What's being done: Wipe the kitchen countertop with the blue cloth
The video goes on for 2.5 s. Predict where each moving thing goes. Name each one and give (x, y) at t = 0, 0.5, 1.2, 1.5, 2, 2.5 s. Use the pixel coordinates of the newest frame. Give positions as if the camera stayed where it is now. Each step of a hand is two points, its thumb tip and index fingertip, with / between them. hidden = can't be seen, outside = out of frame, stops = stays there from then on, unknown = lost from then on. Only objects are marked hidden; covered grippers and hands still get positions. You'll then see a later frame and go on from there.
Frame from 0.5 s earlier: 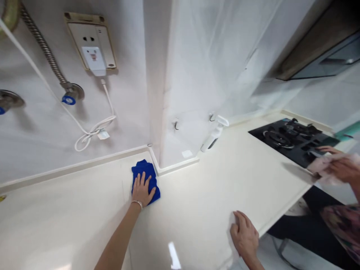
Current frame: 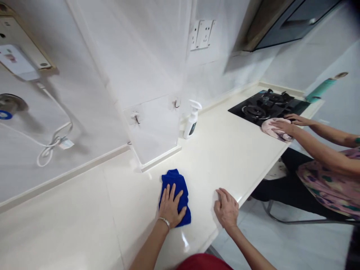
blue cloth: (175, 197) (181, 162) (136, 192) (67, 259) outside (152, 246)
left hand: (184, 209)/(182, 191) (188, 166)/(186, 157) (143, 196)/(138, 185) (81, 259)/(65, 257) outside (166, 259)/(161, 235)

